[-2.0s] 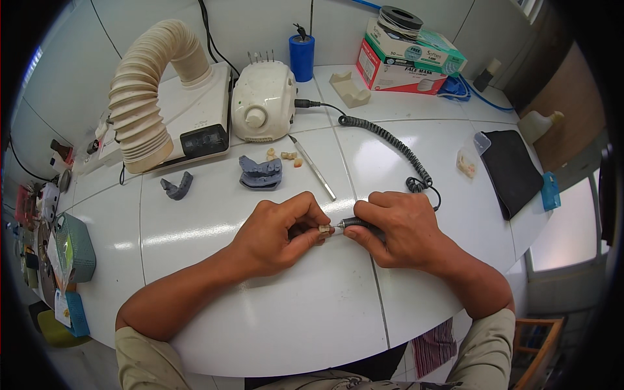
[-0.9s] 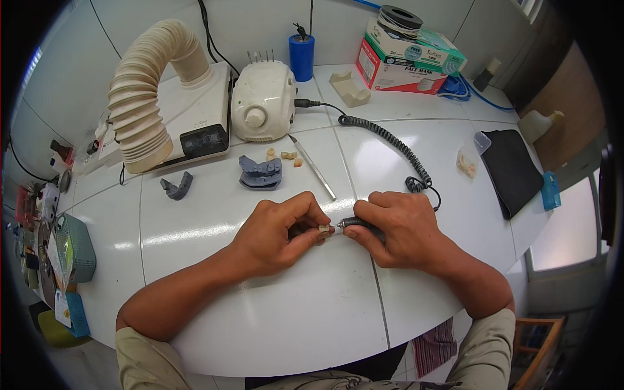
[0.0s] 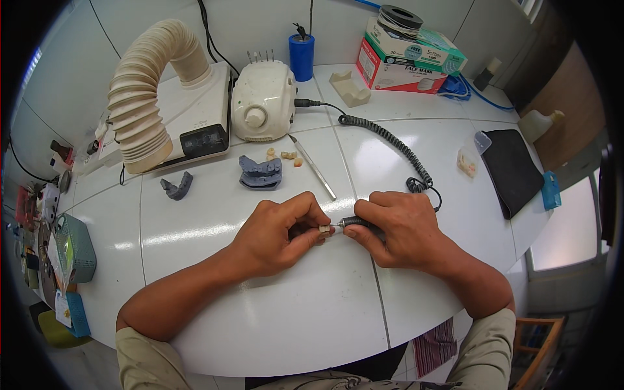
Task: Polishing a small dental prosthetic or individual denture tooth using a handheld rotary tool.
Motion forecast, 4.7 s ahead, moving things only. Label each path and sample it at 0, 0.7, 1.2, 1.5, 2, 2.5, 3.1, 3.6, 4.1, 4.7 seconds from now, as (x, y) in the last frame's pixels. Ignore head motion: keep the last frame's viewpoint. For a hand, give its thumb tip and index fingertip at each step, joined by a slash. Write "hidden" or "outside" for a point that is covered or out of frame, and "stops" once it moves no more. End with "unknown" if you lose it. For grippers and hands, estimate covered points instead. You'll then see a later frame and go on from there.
small ivory dental prosthetic: (324, 229) (325, 229) (325, 229) (324, 230) (316, 225) (310, 224) (306, 213) (308, 209) (308, 213) (309, 214)
dark rotary handpiece with coiled cord: (357, 222) (357, 224) (357, 222) (365, 225) (365, 232) (364, 232) (363, 230) (363, 234) stops
left hand: (319, 234)/(316, 227) (319, 232)/(318, 226) (320, 233)/(319, 225) (319, 235)/(317, 225) (314, 235)/(313, 224) (310, 227)/(315, 223) (305, 200)/(313, 208) (301, 221)/(317, 198) (305, 220)/(317, 209) (306, 224)/(316, 211)
right hand: (348, 232)/(367, 223) (348, 233)/(367, 224) (348, 233)/(368, 223) (348, 245)/(371, 224) stops

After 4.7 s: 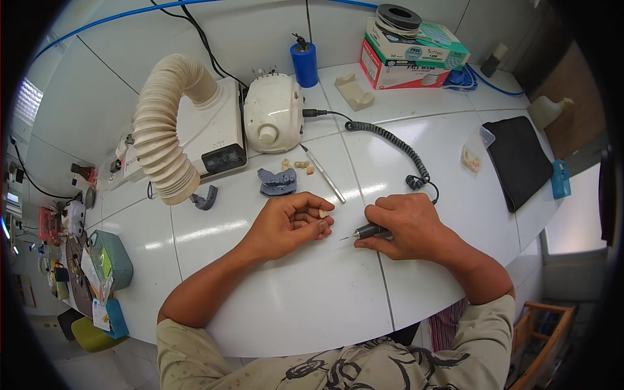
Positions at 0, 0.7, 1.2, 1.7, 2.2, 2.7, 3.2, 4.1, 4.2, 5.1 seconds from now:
dark rotary handpiece with coiled cord: (371, 230) (362, 218) (361, 216) (359, 217) stops
right hand: (359, 244)/(380, 226) (357, 223)/(374, 216) (355, 221)/(372, 215) (352, 224)/(371, 218) stops

